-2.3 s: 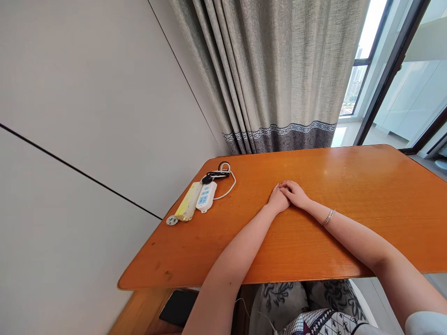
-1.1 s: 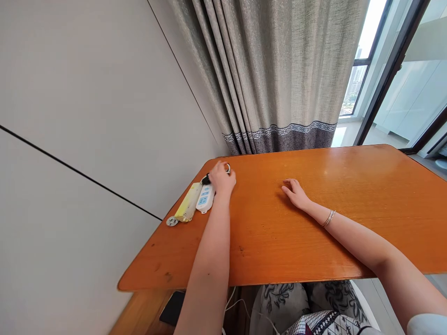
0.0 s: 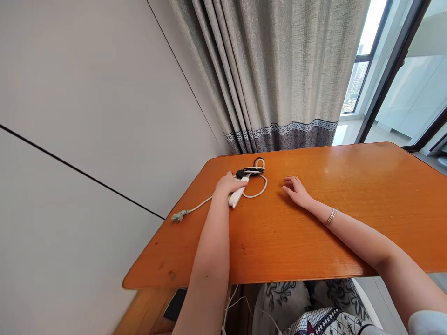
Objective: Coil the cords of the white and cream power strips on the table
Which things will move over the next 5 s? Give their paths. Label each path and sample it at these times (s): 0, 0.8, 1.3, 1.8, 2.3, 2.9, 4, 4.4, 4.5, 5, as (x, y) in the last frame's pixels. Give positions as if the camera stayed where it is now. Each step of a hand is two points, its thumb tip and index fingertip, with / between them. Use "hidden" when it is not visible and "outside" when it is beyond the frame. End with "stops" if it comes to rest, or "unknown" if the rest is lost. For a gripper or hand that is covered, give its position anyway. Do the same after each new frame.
cream power strip with black cord: (212, 206) (258, 208) (241, 208) (244, 211) (259, 207) (260, 207) (262, 210) (256, 203) (252, 202) (251, 199)
white power strip with blue sockets: (237, 194) (269, 205) (266, 213) (266, 221) (271, 217) (271, 215) (286, 225) (287, 222) (286, 219) (282, 214)
left hand: (246, 184)/(234, 175) (278, 194)/(272, 184) (288, 183)/(287, 166) (286, 183)/(290, 175) (292, 179)/(286, 167) (282, 176)/(280, 166) (287, 199)/(289, 195) (276, 180)/(274, 180) (271, 174)/(269, 174) (259, 161)/(254, 162)
right hand: (283, 187)/(282, 180) (296, 181)/(292, 166) (289, 181)/(288, 168) (289, 181)/(288, 174) (289, 177)/(290, 165) (293, 188)/(293, 184) (351, 141)/(351, 143) (351, 141)/(349, 142) (350, 141)/(348, 142) (330, 162)/(324, 162)

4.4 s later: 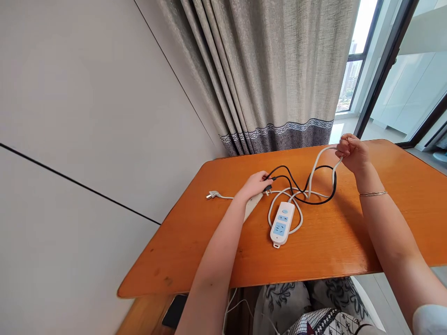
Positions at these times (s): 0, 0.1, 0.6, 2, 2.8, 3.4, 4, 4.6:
cream power strip with black cord: (251, 205) (248, 204) (246, 201) (252, 192) (239, 181) (241, 186) (248, 190) (251, 191)
white power strip with blue sockets: (282, 223) (280, 221) (274, 216) (279, 218) stops
left hand: (273, 181)/(271, 181) (267, 175)/(265, 175) (254, 163)/(249, 164) (242, 147)/(243, 162) (181, 143)/(193, 164) (195, 144)/(204, 160) (217, 143)/(222, 163) (228, 146)/(230, 164)
right hand: (345, 140)/(343, 140) (344, 140)/(342, 141) (325, 161)/(320, 161) (337, 137)/(337, 136) (345, 135)/(347, 137) (316, 154)/(320, 164) (328, 134)/(325, 147) (310, 152)/(313, 153)

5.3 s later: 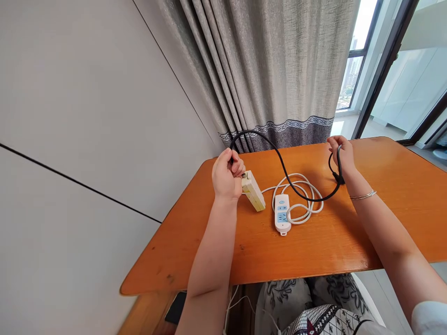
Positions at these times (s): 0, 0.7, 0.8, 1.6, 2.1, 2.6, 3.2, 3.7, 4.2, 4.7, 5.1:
cream power strip with black cord: (254, 191) (274, 186) (271, 189) (278, 203) (279, 206) (278, 217) (278, 209) (271, 200) (279, 215) (270, 207) (281, 236)
left hand: (232, 146)/(235, 161) (239, 133)/(245, 154) (240, 136)/(245, 156) (286, 163)/(285, 177) (291, 167)/(289, 187) (276, 162)/(267, 188) (230, 130)/(241, 163) (216, 141)/(240, 162) (276, 177)/(292, 175) (266, 161)/(277, 155) (278, 154)/(269, 181)
right hand: (331, 140)/(327, 141) (290, 167)/(290, 145) (293, 165)/(288, 154) (278, 198)/(290, 189) (295, 179)/(290, 154) (310, 159)/(297, 168) (290, 188)/(283, 177) (300, 169)/(291, 163) (289, 201)/(279, 196) (301, 187)/(302, 185) (296, 177)/(298, 154)

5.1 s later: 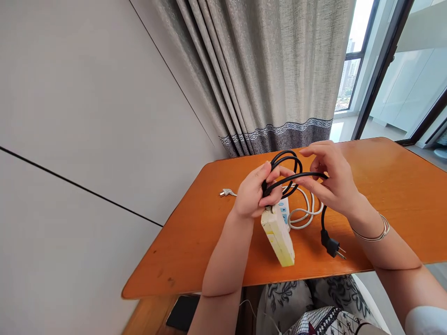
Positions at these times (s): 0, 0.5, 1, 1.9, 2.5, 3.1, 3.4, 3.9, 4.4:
cream power strip with black cord: (278, 236) (281, 236) (280, 229) (282, 229) (277, 214) (275, 220) (277, 229) (279, 235) (288, 238)
left hand: (274, 157)/(266, 183) (280, 157)/(277, 181) (284, 157)/(288, 181) (281, 155)/(275, 182) (221, 150)/(255, 163) (262, 177)/(280, 172) (280, 181)/(296, 179) (298, 214)/(308, 204) (269, 170)/(267, 180)
right hand: (293, 179)/(295, 157) (298, 166)/(285, 150) (305, 169)/(290, 164) (306, 154)/(293, 172) (284, 198)/(277, 174) (292, 196)/(286, 194) (291, 223)/(283, 227) (297, 231)/(291, 155) (292, 171)/(283, 162)

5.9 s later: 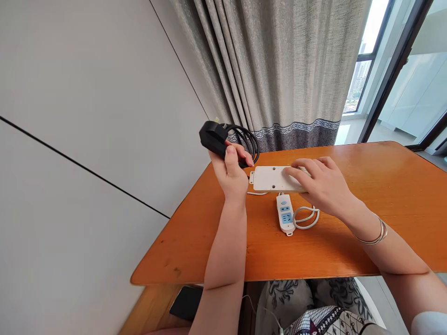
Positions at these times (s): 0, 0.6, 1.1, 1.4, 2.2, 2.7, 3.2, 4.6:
cream power strip with black cord: hidden (320, 175) (327, 159) (313, 161) (364, 160) stops
left hand: (228, 139)/(231, 148) (284, 161)/(287, 166) (286, 160)/(297, 168) (287, 159)/(295, 164) (291, 161)/(293, 159) (297, 167)/(298, 164) (300, 171)/(302, 167) (286, 188)/(285, 187)
right hand: (302, 179)/(287, 172) (315, 187)/(349, 133) (311, 157)/(301, 152) (308, 152)/(306, 150) (367, 155)/(373, 158) unknown

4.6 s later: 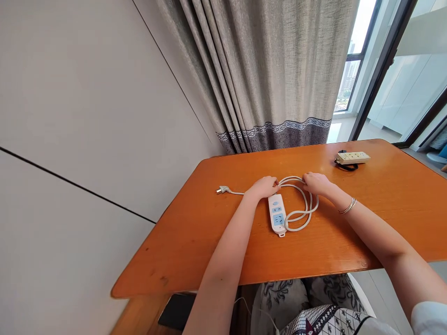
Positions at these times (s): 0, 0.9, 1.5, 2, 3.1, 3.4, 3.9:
white power strip with blue sockets: (277, 214) (268, 173) (276, 198) (301, 218) (299, 212) (296, 214) (291, 194)
left hand: (279, 187)/(278, 186) (242, 143)/(250, 151) (292, 165)/(292, 172) (295, 168)/(294, 184) (291, 155)/(285, 178) (284, 156)/(284, 174) (243, 142)/(252, 163)
right hand: (306, 182)/(304, 182) (290, 188)/(284, 173) (290, 199)/(272, 197) (311, 159)/(300, 155) (313, 151)/(300, 152) (313, 150)/(301, 149) (289, 173)/(281, 171)

